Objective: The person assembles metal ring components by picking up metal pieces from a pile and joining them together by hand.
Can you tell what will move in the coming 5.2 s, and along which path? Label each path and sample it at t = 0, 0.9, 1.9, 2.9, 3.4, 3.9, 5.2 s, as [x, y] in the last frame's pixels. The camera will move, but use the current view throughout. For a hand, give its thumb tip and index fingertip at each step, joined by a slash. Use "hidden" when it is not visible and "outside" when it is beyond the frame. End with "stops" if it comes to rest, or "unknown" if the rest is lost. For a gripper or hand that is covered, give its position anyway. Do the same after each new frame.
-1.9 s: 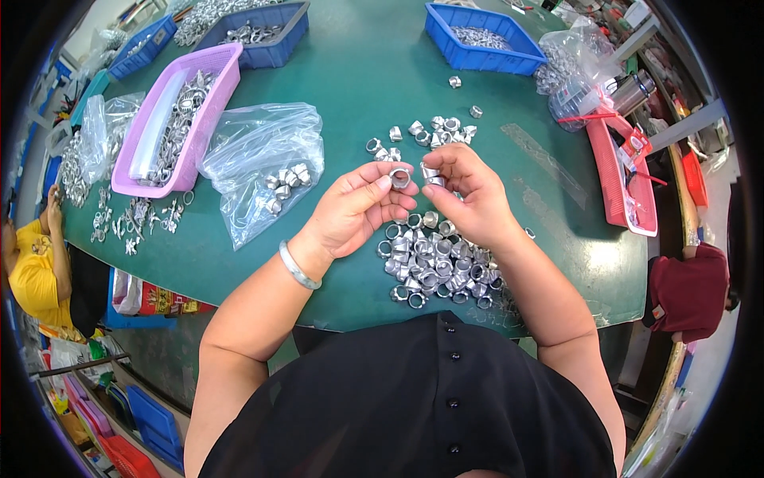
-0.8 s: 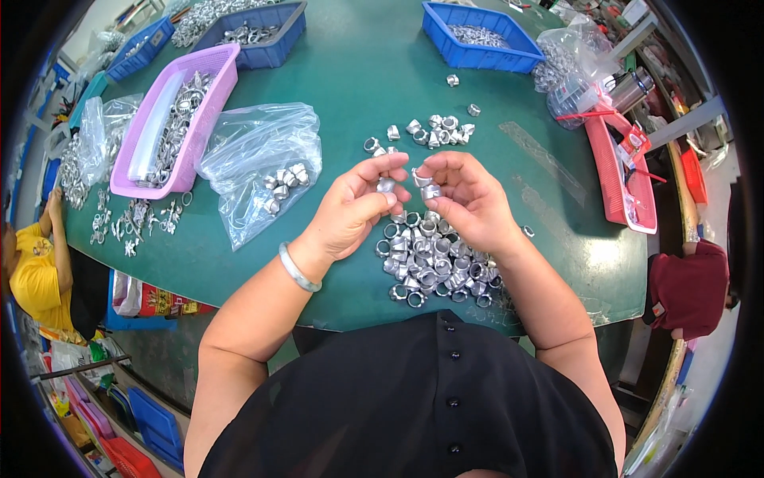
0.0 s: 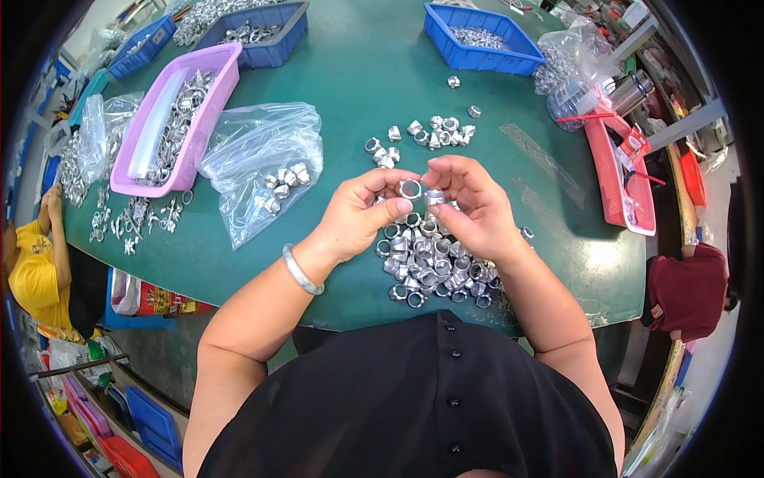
silver metal ring: [380, 200] [381, 200] [375, 203] [376, 215] [379, 214] [382, 230] hidden
silver metal ring: [411, 189] [410, 192] [407, 192] [400, 186] [393, 196] [393, 223] [386, 197]
silver metal ring: [434, 197] [434, 203] [429, 214] [428, 200] [428, 194] [415, 208] [409, 198]
left hand: [410, 203]/[418, 177] [410, 207]/[418, 181] [406, 208]/[407, 182] [387, 172]/[410, 195] [388, 180]/[410, 184] [408, 190]/[413, 215] [408, 210]/[408, 196]
right hand: [433, 208]/[431, 164] [433, 209]/[423, 187] [432, 218]/[409, 196] [427, 209]/[421, 183] [431, 200]/[427, 178] [419, 213]/[413, 183] [450, 192]/[444, 185]

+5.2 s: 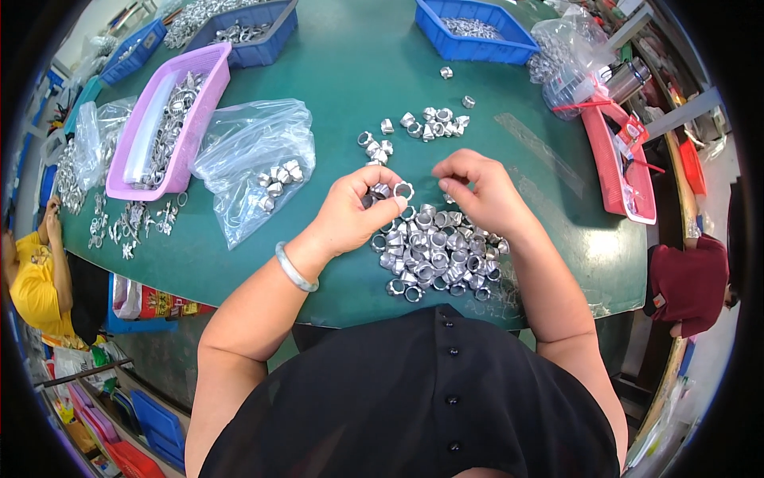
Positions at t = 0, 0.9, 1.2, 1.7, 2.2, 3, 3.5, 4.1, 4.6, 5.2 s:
silver metal ring: hidden hidden hidden hidden [380, 159] [366, 145] [363, 145] [384, 164] [389, 175] [392, 178]
left hand: [403, 203]/[403, 189] [402, 227]/[415, 218] [375, 180]/[379, 188] [356, 159]/[359, 153] [375, 163]/[387, 147] [360, 152]/[367, 131] [360, 157]/[363, 128] [383, 182]/[378, 151] [393, 193]/[382, 164] [397, 197]/[384, 169]
right hand: [446, 184]/[439, 177] [434, 195]/[429, 187] [380, 170]/[369, 124] [382, 173]/[374, 148] [401, 191]/[396, 164] [371, 225]/[381, 216] [411, 174]/[407, 178] [405, 173]/[406, 172] [401, 179]/[400, 178] [402, 178]/[401, 179]

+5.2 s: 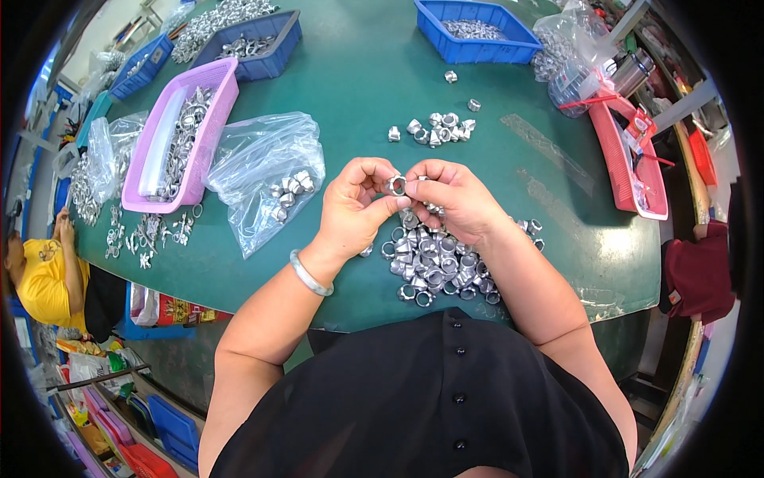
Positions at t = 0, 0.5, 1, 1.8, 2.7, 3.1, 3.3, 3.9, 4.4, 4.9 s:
silver metal ring: [399, 185] [396, 181] [395, 180] [395, 178] [394, 178] [380, 164] [374, 161] hidden hidden hidden
silver metal ring: hidden hidden hidden hidden hidden hidden hidden [413, 194] [399, 189] [397, 180]
left hand: [405, 204]/[390, 177] [403, 201]/[388, 175] [401, 196]/[391, 160] [398, 194]/[391, 152] [397, 196]/[389, 144] [377, 170]/[388, 148] [362, 160]/[384, 152] [396, 183]/[399, 197] [387, 176]/[393, 188] [384, 175]/[386, 173]
right hand: [408, 185]/[408, 186] [410, 185]/[409, 186] [410, 186]/[410, 183] [410, 188]/[410, 184] [414, 191]/[409, 182] [415, 189]/[406, 178] [417, 186]/[408, 177] [399, 209]/[407, 165] [402, 207]/[407, 170] [409, 199]/[407, 170]

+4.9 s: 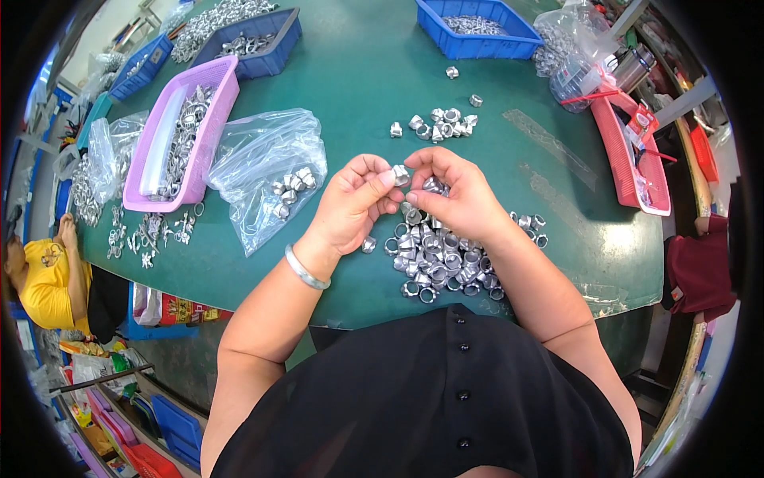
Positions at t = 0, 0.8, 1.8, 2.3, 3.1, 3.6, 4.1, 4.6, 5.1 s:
silver metal ring: [400, 176] [401, 182] [399, 180] [382, 176] [389, 196] [392, 207] [390, 204] [386, 201] [387, 211]
silver metal ring: hidden [430, 182] [421, 180] [419, 180] [415, 186] [410, 186] [403, 179] [392, 176] [401, 188]
left hand: [387, 170]/[389, 169] [406, 197]/[392, 146] [405, 193]/[396, 152] [393, 186]/[390, 161] [404, 183]/[404, 188] [397, 184]/[407, 189] [387, 173]/[408, 180] [376, 166]/[406, 178] [382, 168]/[404, 198]
right hand: [412, 195]/[409, 166] [430, 197]/[413, 160] [415, 193]/[412, 165] [413, 194]/[414, 172] [408, 201]/[412, 153] [410, 200]/[412, 177] [413, 196]/[416, 167] [429, 187]/[420, 166] [421, 175]/[415, 178]

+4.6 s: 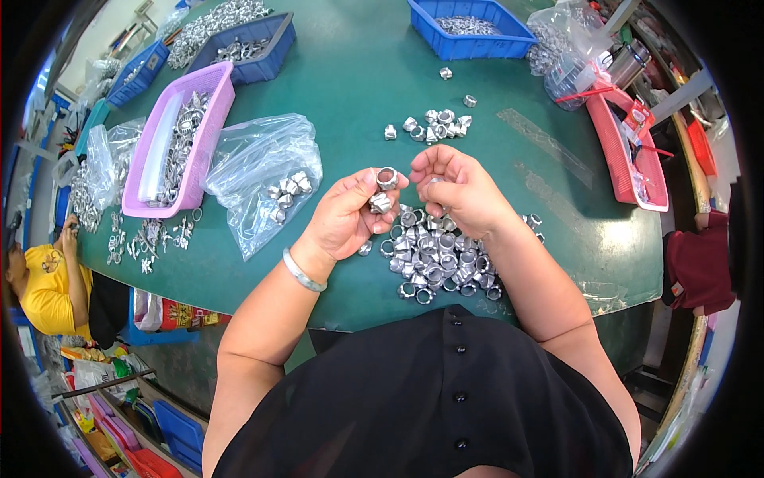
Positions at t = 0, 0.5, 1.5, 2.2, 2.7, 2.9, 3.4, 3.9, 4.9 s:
silver metal ring: [381, 203] [382, 214] [386, 221] [383, 219] [384, 219] [386, 214] [376, 213] [403, 217] hidden
silver metal ring: [387, 178] [396, 190] [402, 199] [398, 196] [408, 182] [463, 39] hidden hidden hidden
silver metal ring: hidden hidden hidden hidden hidden hidden [452, 119] [455, 197] [463, 218]
silver metal ring: hidden hidden hidden hidden hidden hidden [455, 129] [460, 209] [487, 231]
left hand: [370, 169]/[401, 180] [377, 170]/[399, 200] [386, 173]/[402, 208] [384, 169]/[398, 203] [384, 178]/[396, 208] [389, 185]/[402, 200] [383, 176]/[402, 184] [442, 212]/[438, 169] [461, 234]/[463, 210]
right hand: [424, 189]/[414, 167] [415, 176]/[410, 180] [411, 193]/[410, 191] [412, 190]/[407, 194] [418, 179]/[415, 181] [465, 37]/[465, 42] [453, 141]/[430, 85] [456, 223]/[434, 146] [491, 237]/[473, 192]

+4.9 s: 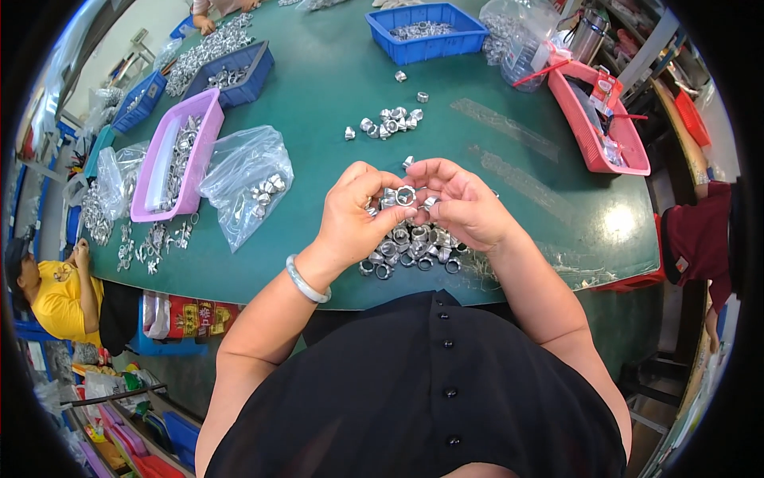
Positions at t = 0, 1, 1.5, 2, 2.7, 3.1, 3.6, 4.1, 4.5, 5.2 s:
silver metal ring: [406, 195] [390, 176] [395, 152] [395, 152] [402, 173] [403, 176] [403, 183] [397, 194] hidden hidden
silver metal ring: [430, 204] [431, 194] [450, 180] [451, 177] [443, 184] [442, 185] [439, 187] [434, 185] [429, 196] [424, 196]
left hand: [406, 210]/[403, 187] [376, 176]/[402, 192] [376, 164]/[372, 148] [393, 165]/[394, 147] [406, 189]/[402, 161] [411, 192]/[404, 168] [411, 198]/[403, 174] [397, 178]/[409, 183] [420, 182]/[427, 200] [416, 197]/[428, 188]
right hand: [434, 209]/[413, 171] [439, 183]/[419, 184] [447, 177]/[435, 162] [446, 180]/[439, 153] [442, 193]/[435, 153] [440, 196]/[439, 173] [439, 202]/[437, 174] [436, 197]/[432, 163] [426, 211]/[425, 170] [431, 208]/[428, 163]

